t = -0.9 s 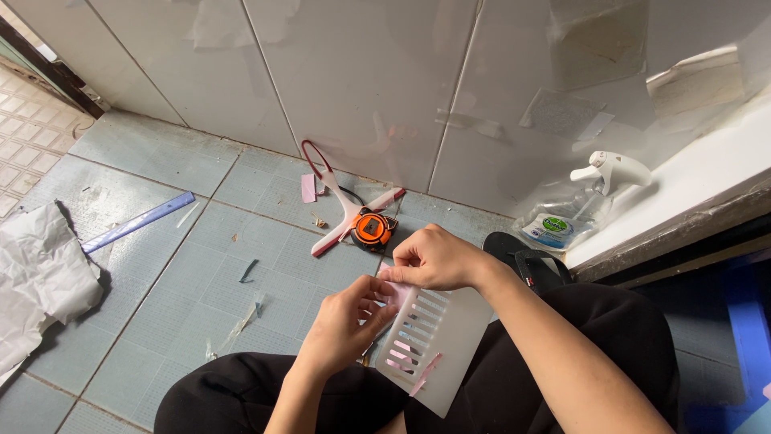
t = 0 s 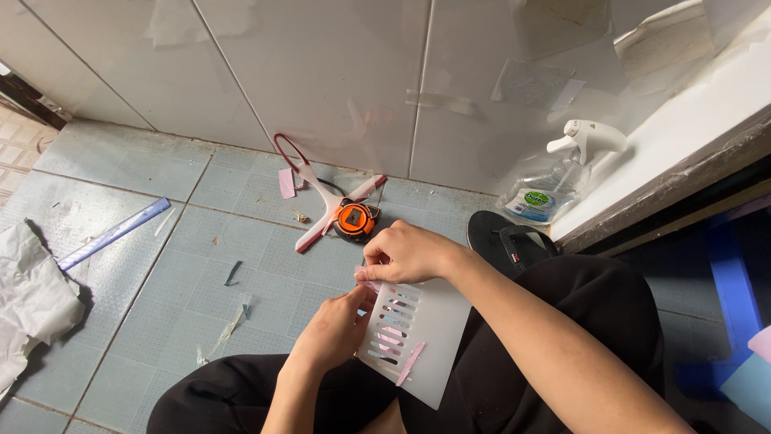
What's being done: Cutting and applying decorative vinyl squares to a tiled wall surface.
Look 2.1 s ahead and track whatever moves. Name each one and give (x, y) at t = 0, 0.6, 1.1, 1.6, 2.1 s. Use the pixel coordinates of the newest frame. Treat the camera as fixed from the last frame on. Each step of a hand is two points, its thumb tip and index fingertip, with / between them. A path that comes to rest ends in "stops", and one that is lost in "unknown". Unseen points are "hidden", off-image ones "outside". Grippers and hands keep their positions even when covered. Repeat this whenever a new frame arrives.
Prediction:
right hand: (358, 278)/(381, 277) (364, 288)/(378, 282) stops

